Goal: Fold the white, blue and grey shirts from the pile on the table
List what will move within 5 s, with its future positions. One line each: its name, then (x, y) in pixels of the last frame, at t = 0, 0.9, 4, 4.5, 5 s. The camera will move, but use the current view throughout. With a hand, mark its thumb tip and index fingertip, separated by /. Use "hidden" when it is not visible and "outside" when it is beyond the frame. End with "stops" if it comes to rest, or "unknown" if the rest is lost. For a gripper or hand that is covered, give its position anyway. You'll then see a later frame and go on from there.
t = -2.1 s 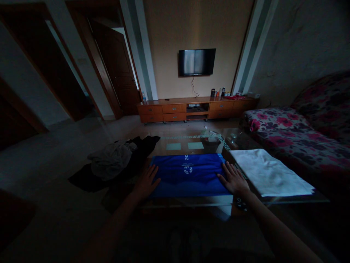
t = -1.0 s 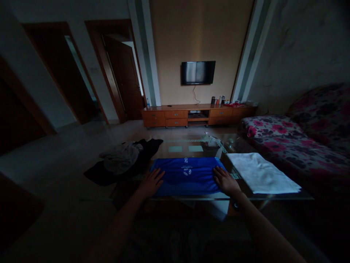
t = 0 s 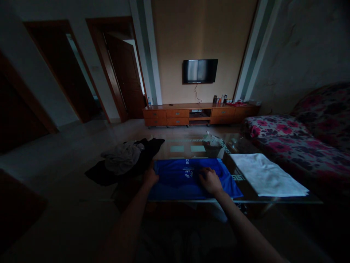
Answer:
blue shirt: (190, 180) (198, 179) (205, 178) (204, 202) (190, 195)
left hand: (157, 176)/(156, 175) (170, 177)/(165, 158) (170, 173)/(172, 169) (191, 189)/(187, 167) (189, 184)/(188, 176)
right hand: (201, 175)/(200, 172) (167, 172)/(165, 165) (213, 165)/(214, 164) (201, 182)/(194, 180) (196, 181)/(189, 174)

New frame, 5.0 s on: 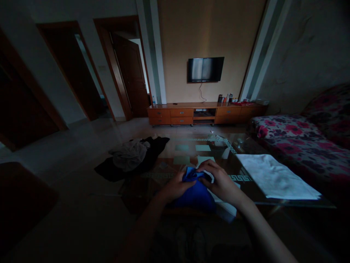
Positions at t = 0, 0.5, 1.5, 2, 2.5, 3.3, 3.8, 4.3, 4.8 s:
blue shirt: (196, 193) (197, 203) (195, 199) (195, 202) (193, 195) (192, 197) (196, 198) (201, 189) (198, 157)
right hand: (203, 179)/(196, 172) (200, 187)/(194, 180) (200, 185)/(196, 184) (202, 188)/(198, 183) (205, 192)/(199, 188) (207, 203)/(200, 189) unknown

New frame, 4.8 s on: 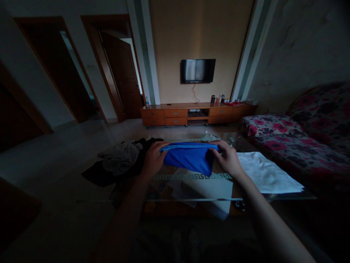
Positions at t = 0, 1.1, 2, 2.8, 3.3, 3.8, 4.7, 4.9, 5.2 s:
blue shirt: (190, 157) (187, 180) (190, 181) (190, 176) (191, 175) (191, 179) stops
left hand: (166, 150)/(169, 145) (181, 191)/(180, 176) (184, 189)/(183, 178) (187, 194)/(187, 181) (188, 200)/(195, 189) (188, 204)/(195, 196) (187, 207)/(195, 198) stops
right hand: (212, 149)/(209, 146) (192, 188)/(195, 175) (195, 183)/(198, 173) (194, 185)/(195, 174) (204, 182)/(210, 176) unknown

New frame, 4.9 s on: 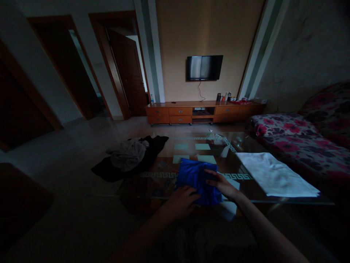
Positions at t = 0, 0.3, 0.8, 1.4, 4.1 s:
blue shirt: (197, 180) (197, 180) (198, 181) (201, 182) (268, 173)
left hand: (195, 207)/(202, 198) (194, 208)/(201, 199) (194, 207)/(201, 199) (201, 224)/(206, 218) (201, 215)/(205, 210)
right hand: (207, 180)/(204, 170) (210, 180)/(206, 166) (212, 182)/(207, 164) (215, 184)/(208, 162) (273, 163)/(266, 157)

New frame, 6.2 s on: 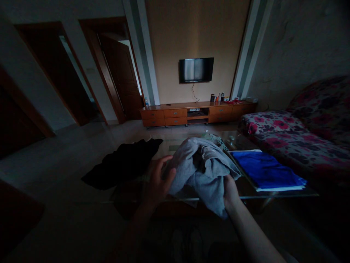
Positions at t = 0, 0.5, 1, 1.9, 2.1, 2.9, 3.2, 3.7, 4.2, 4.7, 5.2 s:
grey shirt: (201, 172) (196, 174) (191, 176) (183, 191) (179, 195) (203, 191) (197, 190) (193, 203) (199, 189) (191, 199) (185, 200)
right hand: (217, 165)/(207, 162) (212, 171)/(206, 159) (202, 174)/(201, 167) (202, 181)/(201, 166) (186, 194)/(185, 188) (228, 162)/(218, 164) (209, 171)/(209, 166) (206, 171)/(200, 170) (212, 173)/(203, 173) (201, 180)/(196, 177) (194, 186)/(194, 167)

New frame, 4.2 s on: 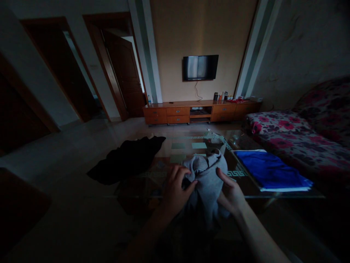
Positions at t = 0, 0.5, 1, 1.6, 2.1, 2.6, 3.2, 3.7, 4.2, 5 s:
grey shirt: (203, 186) (195, 196) (189, 196) (186, 191) (186, 195) (201, 206) (184, 205) (187, 197) (192, 221) (191, 200)
left hand: (193, 180)/(188, 172) (183, 177)/(187, 169) (180, 171)/(183, 164) (146, 151)/(148, 146) (158, 156)/(149, 147) (206, 203)/(200, 169) (178, 167)/(171, 172) (165, 164)/(157, 167) (136, 186)/(142, 185) (45, 123)/(69, 114)
right hand: (218, 171)/(208, 171) (206, 178)/(201, 174) (200, 184)/(199, 164) (219, 169)/(222, 157) (217, 167)/(210, 166) (204, 180)/(196, 177) (194, 202)/(190, 176) unknown

